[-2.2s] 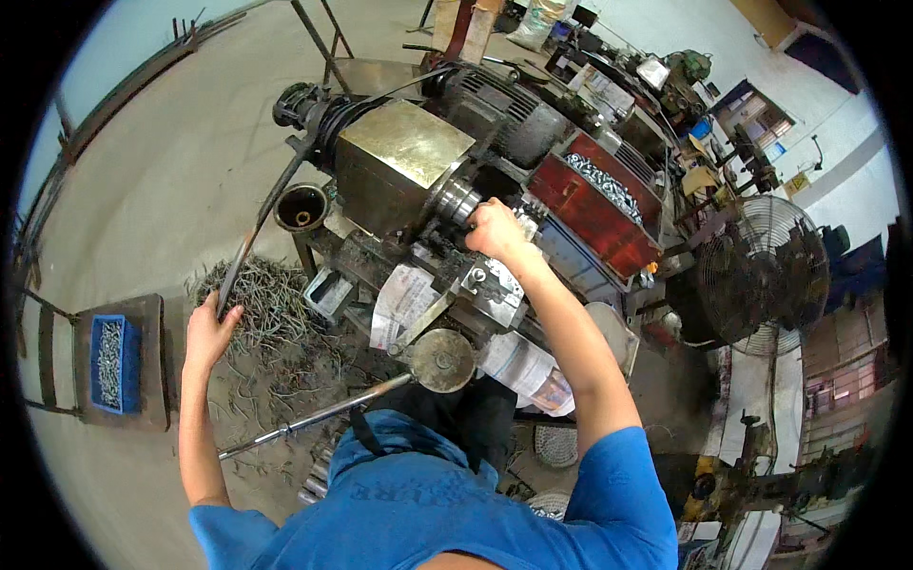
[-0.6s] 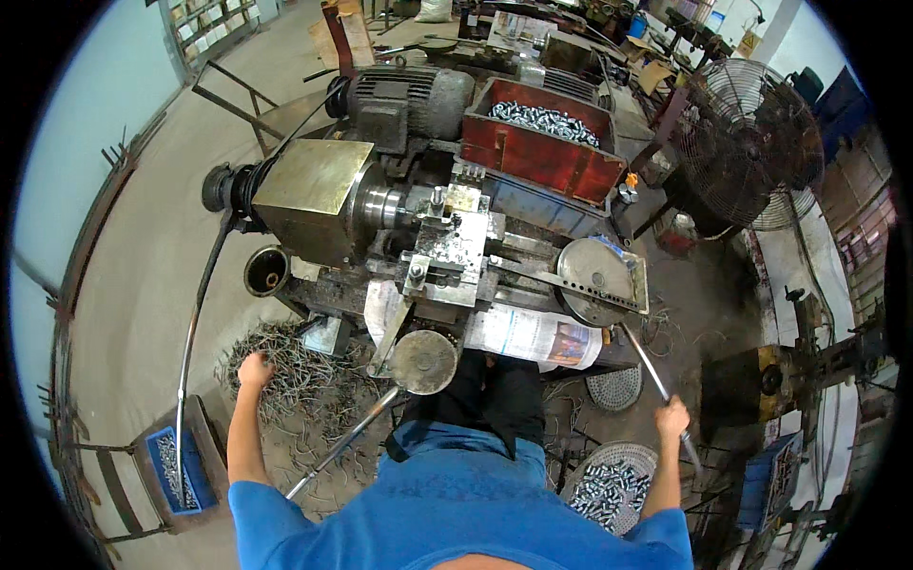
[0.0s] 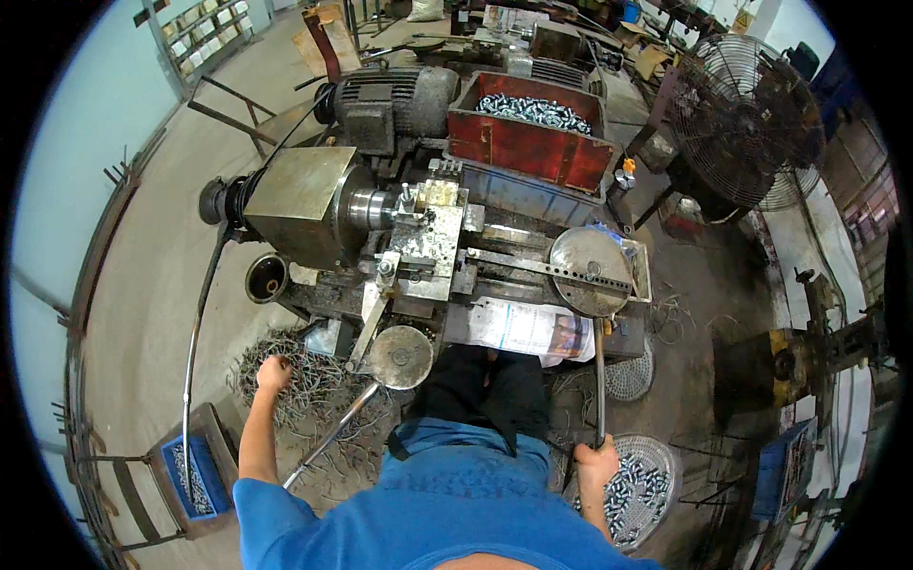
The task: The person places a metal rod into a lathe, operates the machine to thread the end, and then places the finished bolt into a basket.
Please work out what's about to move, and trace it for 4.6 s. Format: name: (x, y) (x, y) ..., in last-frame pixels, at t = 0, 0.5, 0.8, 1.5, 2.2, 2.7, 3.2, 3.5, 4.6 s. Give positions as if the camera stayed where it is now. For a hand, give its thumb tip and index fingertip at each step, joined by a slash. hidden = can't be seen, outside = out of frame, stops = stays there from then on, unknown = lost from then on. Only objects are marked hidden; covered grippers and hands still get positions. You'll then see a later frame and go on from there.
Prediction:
long curved dark metal lever: (198, 316) (198, 316) (198, 316) (198, 316) (227, 311) (213, 328) (212, 317) (212, 326) (209, 354)
straight shiny steel feed lever: (601, 399) (685, 354) stops
short silver metal rod: hidden hidden hidden hidden hidden hidden (613, 458) (621, 450) (423, 287)
left hand: (288, 368)/(287, 365) (311, 335)/(299, 329) (327, 337)/(317, 340) (201, 329)/(191, 327) (244, 353)/(241, 360) (226, 344)/(226, 350) (223, 335)/(222, 341) (224, 343)/(215, 336) (395, 290)/(400, 315)
right hand: (585, 446)/(600, 442) (681, 360)/(699, 338) (631, 372)/(643, 352) (400, 235)/(400, 226) (462, 166)/(462, 139) (652, 397)/(662, 378) (612, 462)/(619, 459) (618, 452)/(623, 452) (439, 319)/(417, 297)

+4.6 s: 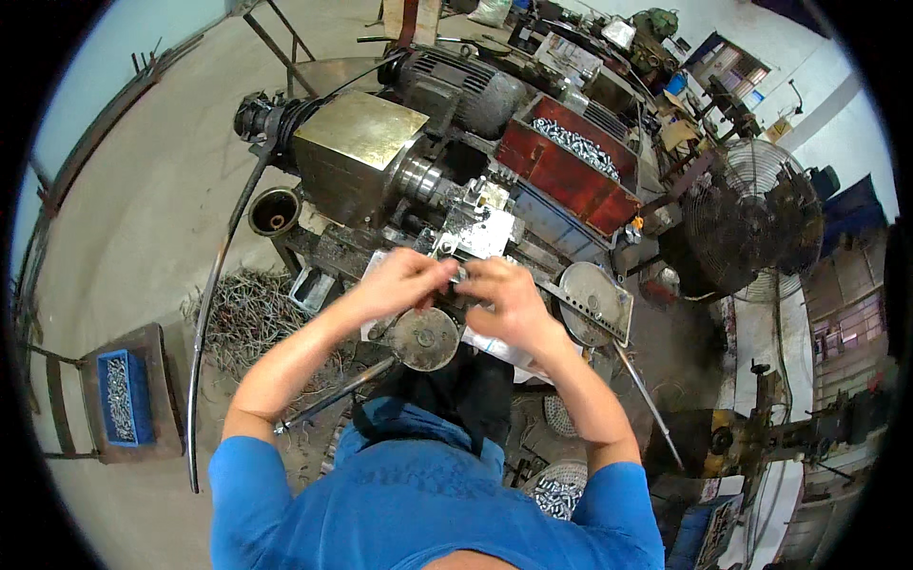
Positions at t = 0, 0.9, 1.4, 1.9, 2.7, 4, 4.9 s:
long curved dark metal lever: (215, 271) (173, 242) (195, 228) (195, 228) (195, 228) (195, 228) (232, 227)
straight shiny steel feed lever: (649, 403) (649, 403) (649, 403) (648, 405) (568, 424) (654, 405) (654, 405)
short silver metal rod: (458, 274) (443, 191) (440, 190) (440, 190) (440, 190) (440, 190) hidden
left hand: (450, 267)/(437, 293) (154, 284)/(152, 280) (270, 274)/(261, 269) (279, 291)/(276, 280) (254, 320)/(253, 317) (272, 256)/(263, 252) (228, 277)/(223, 280)
right hand: (476, 308)/(463, 281) (441, 206)/(442, 202) (520, 268)/(518, 245) (639, 409)/(648, 397) (544, 460)/(557, 456) (494, 243)/(496, 221) (557, 175)/(560, 145)

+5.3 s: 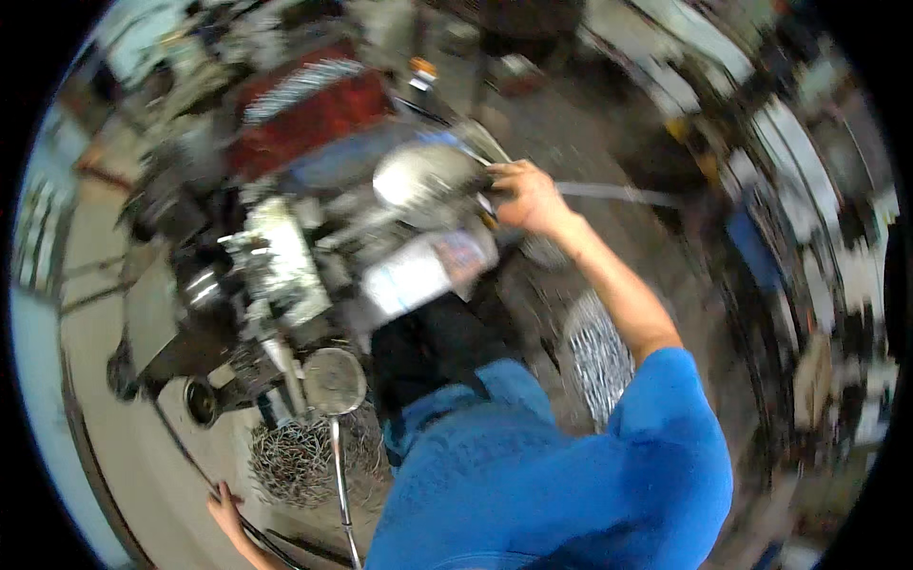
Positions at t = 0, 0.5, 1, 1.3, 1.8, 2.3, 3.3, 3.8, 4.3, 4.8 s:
long curved dark metal lever: (204, 477) (201, 474) (198, 470) (198, 470) (198, 470) (198, 470) (219, 476) (181, 483) (185, 476) (185, 476)
straight shiny steel feed lever: (599, 190) (599, 190) (599, 190) (599, 190) (599, 190) (599, 190) (599, 190) (599, 190) (592, 194) (595, 208)
short silver metal rod: hidden (602, 331) (596, 323) (509, 276) (321, 347) (287, 343) (243, 260) (235, 265) stops
left hand: (222, 486)/(220, 490) (224, 389)/(210, 368) (252, 414)/(237, 393) (328, 365)/(320, 355) (316, 344)/(331, 351) (290, 345)/(297, 347) (253, 499)/(240, 503) (200, 509)/(189, 505) (275, 417)/(266, 411) (282, 473)/(276, 474)
right hand: (507, 214)/(498, 191) (604, 343)/(604, 337) (601, 340)/(603, 335) (535, 314)/(520, 285) (377, 366)/(329, 355) (342, 361)/(295, 352) (262, 272)/(250, 266) (260, 278)/(245, 269) (509, 210)/(494, 189) (605, 225)/(608, 216)

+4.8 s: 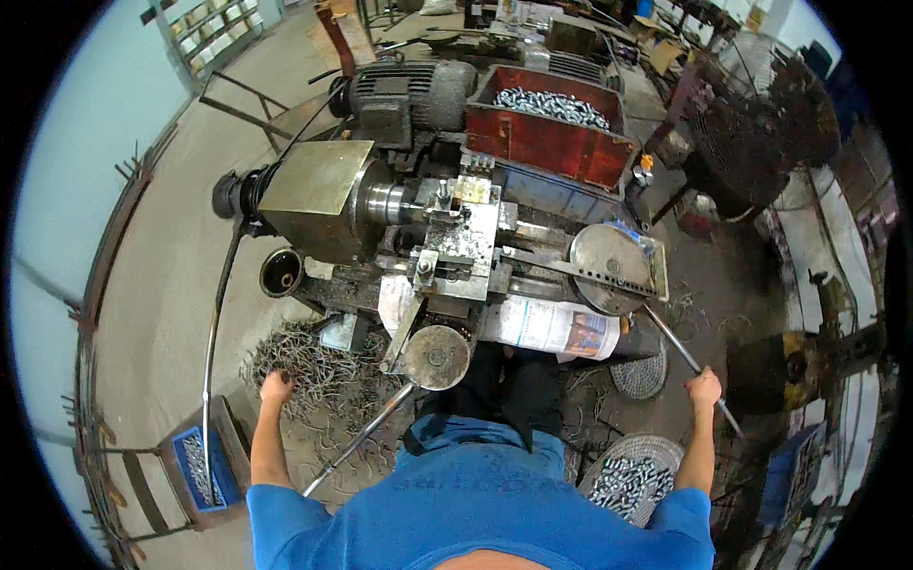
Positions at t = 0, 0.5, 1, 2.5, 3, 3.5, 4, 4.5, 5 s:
long curved dark metal lever: (214, 321) (214, 321) (214, 321) (245, 317) (249, 323) (247, 323) (241, 315) (227, 309) (228, 317)
straight shiny steel feed lever: (695, 366) (620, 397) (683, 386) (709, 365) stops
short silver metal rod: hidden hidden hidden hidden hidden hidden hidden (639, 484) (626, 459)
left hand: (294, 379)/(288, 375) (308, 379)/(304, 375) (308, 346)/(303, 344) (263, 352)/(245, 358) (264, 350)/(255, 355) (262, 347)/(258, 351) (252, 340)/(250, 342) (240, 331)/(238, 335) (240, 337)/(239, 341)
right hand: (695, 386)/(702, 380) (603, 446)/(615, 441) (685, 403)/(700, 386) (422, 225)/(422, 218) (437, 222)/(438, 211) (508, 208)/(495, 186) (659, 449)/(662, 445) (640, 486)/(646, 480) (630, 465)/(636, 463)

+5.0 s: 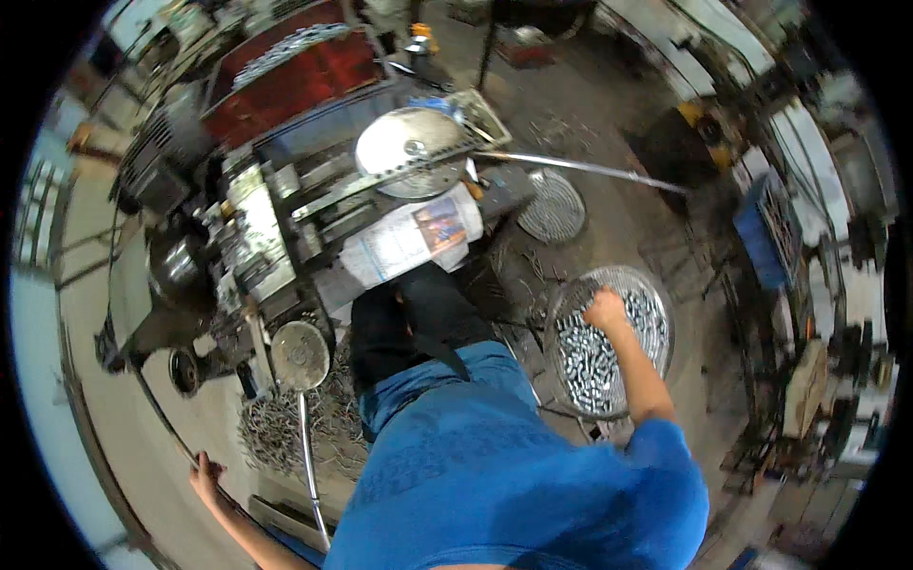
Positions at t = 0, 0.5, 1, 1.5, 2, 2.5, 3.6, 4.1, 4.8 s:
long curved dark metal lever: (181, 443) (186, 438) (183, 469) (183, 469) (183, 469) (180, 462) (169, 440) stops
straight shiny steel feed lever: (588, 167) (588, 167) (588, 167) (588, 167) (588, 167) (588, 167) (592, 168) (534, 250) (592, 196)
short silver metal rod: (589, 305) (604, 275) (309, 272) (286, 273) (237, 207) (245, 206) (230, 231) stops
left hand: (200, 450)/(203, 453) (207, 448)/(193, 449) (275, 326)/(283, 322) (231, 327)/(260, 329) (209, 477)/(200, 474) (220, 496)/(217, 495) (253, 405)/(247, 403) (285, 461)/(284, 460) (252, 391)/(243, 391)
right hand: (592, 312)/(597, 306) (593, 287)/(597, 276) (323, 347)/(280, 329) (285, 336)/(246, 335) (236, 237)/(231, 233) (239, 242)/(231, 238) (591, 184)/(591, 162) (553, 295)/(566, 283) (602, 210)/(605, 181)

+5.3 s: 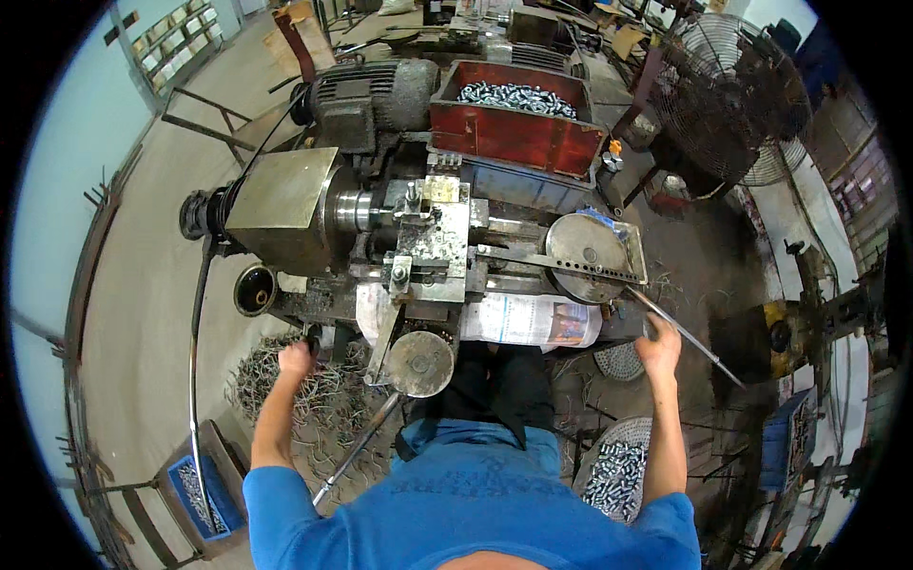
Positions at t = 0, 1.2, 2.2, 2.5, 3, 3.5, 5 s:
long curved dark metal lever: (194, 335) (221, 356) (201, 324) (204, 327) (232, 351) (232, 351) (183, 349)
short silver metal rod: hidden hidden hidden (634, 448) (556, 367) (425, 371) (389, 210)
left hand: (321, 350)/(304, 351) (242, 393)/(227, 400) (213, 344)/(213, 346) (216, 345)/(217, 348) (282, 319)/(274, 303) (421, 371)/(418, 371) (173, 392)/(173, 389)
right hand: (643, 338)/(651, 314) (383, 235)/(388, 225) (658, 464)/(662, 459) (630, 457)/(632, 451) (547, 418)/(555, 382) (442, 413)/(428, 389) (397, 232)/(395, 224)

